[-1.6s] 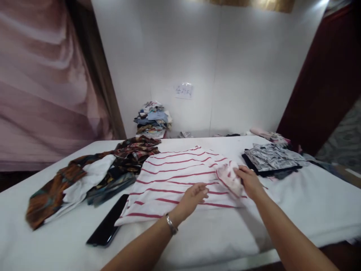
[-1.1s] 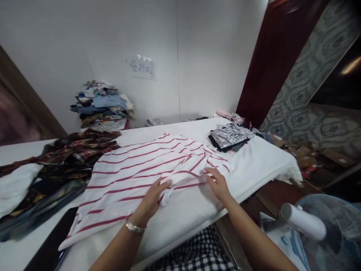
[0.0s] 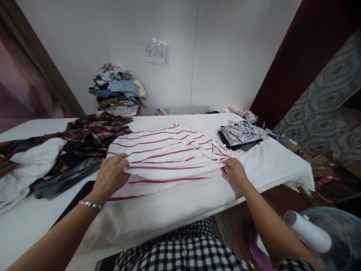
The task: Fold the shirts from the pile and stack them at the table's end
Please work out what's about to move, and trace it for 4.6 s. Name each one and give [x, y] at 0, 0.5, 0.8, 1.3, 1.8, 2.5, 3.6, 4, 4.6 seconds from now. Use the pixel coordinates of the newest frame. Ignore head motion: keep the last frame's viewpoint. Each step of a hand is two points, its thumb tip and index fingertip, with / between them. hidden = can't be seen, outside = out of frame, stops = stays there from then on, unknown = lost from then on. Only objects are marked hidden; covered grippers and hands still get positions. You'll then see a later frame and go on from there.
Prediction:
white shirt with red stripes: [164, 160] [165, 159] [164, 155] [159, 154] [161, 152] [160, 159] [166, 166] [169, 165] [168, 164]
left hand: [126, 170]/[129, 167] [124, 184]/[132, 179] [180, 161]/[178, 161] [190, 143]/[187, 146] [185, 155]/[182, 153] [174, 184]/[178, 183] [136, 183]/[131, 177] [134, 180]/[132, 180] [129, 173]/[129, 168]
right hand: [227, 164]/[221, 163] [233, 175]/[228, 173] [235, 166]/[233, 164] [234, 157]/[233, 159] [233, 165]/[239, 154] [247, 165]/[241, 162] [215, 163]/[214, 163] [212, 165]/[212, 165] [205, 163]/[203, 156]

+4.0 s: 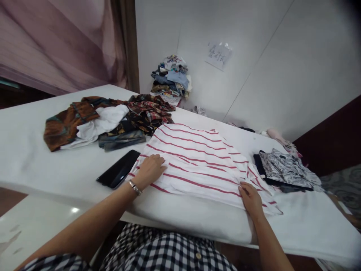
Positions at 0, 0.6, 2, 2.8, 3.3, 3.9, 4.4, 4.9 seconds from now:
left hand: [165, 165]/[163, 164] [165, 158]/[165, 153] [188, 164]/[188, 155] [190, 163]/[190, 155] [189, 141]/[191, 136] [186, 120]/[185, 122] [176, 155]/[175, 160] [164, 156]/[165, 158]
right hand: [240, 187]/[238, 187] [234, 182]/[233, 174] [210, 131]/[211, 132] [208, 141]/[209, 147] [217, 128]/[217, 132] [264, 105]/[264, 107] [265, 188]/[264, 187] [285, 202]/[290, 202]

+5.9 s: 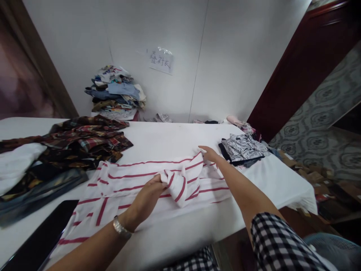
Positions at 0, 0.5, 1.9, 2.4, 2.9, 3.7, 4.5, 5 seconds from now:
left hand: [169, 184]/[173, 181] [133, 169]/[140, 163] [109, 171]/[106, 149] [121, 170]/[119, 160] [159, 187]/[165, 182] [146, 190]/[153, 188] [122, 189]/[136, 180] [138, 176]/[137, 169]
right hand: [204, 155]/[197, 149] [216, 158]/[210, 156] [221, 157]/[220, 153] [213, 154]/[213, 151] [206, 166]/[200, 162] [202, 176]/[195, 175] [218, 162]/[215, 162] [216, 156]/[212, 151]

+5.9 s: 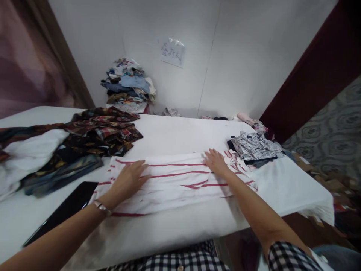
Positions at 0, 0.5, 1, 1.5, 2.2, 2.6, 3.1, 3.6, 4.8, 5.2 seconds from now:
white shirt with red stripes: [175, 181] [178, 182] [176, 183] [179, 185] [182, 185] [186, 183] [186, 178] [191, 178] [177, 175] [168, 178]
left hand: [148, 173]/[147, 165] [129, 188]/[126, 179] [132, 192]/[132, 183] [131, 191]/[132, 187] [128, 190]/[130, 187] [114, 171]/[105, 168] [122, 166]/[120, 168] unknown
right hand: [207, 159]/[206, 152] [196, 162]/[195, 156] [190, 158]/[188, 159] [170, 164]/[170, 166] [157, 177]/[157, 166] [151, 186]/[153, 173] [147, 190]/[150, 175] [153, 180]/[154, 168] [174, 168]/[172, 158] [159, 177]/[159, 166]

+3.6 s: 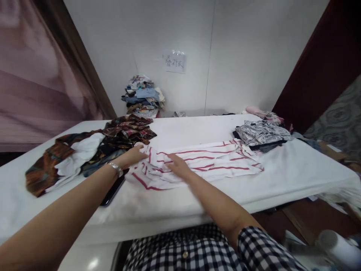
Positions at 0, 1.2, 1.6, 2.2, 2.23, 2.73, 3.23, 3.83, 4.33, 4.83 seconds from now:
white shirt with red stripes: [197, 163] [185, 161] [178, 163] [197, 162] [197, 162] [192, 162] [194, 162] [195, 163] [191, 162] [181, 159]
right hand: [166, 164]/[167, 157] [181, 153]/[180, 147] [170, 161]/[170, 154] [203, 157]/[208, 148] [202, 157]/[207, 147] [193, 155]/[197, 145] [200, 159]/[201, 149] [211, 181]/[214, 175] [198, 173]/[205, 162] [195, 157]/[201, 151]

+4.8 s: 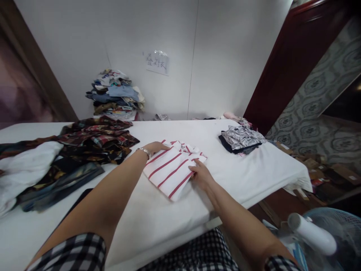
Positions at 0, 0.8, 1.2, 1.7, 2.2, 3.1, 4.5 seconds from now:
white shirt with red stripes: [174, 167] [181, 176] [180, 177] [180, 178] [180, 177] stops
left hand: [171, 147]/[166, 145] [161, 200]/[160, 174] [165, 167]/[158, 159] [164, 168]/[170, 161] [161, 174]/[162, 176] [162, 161]/[159, 161] [171, 191]/[172, 191]
right hand: [190, 165]/[194, 157] [209, 189]/[205, 170] [195, 164]/[190, 157] [187, 161]/[183, 162] [197, 164]/[191, 165] [199, 157]/[199, 153] [206, 198]/[200, 192]

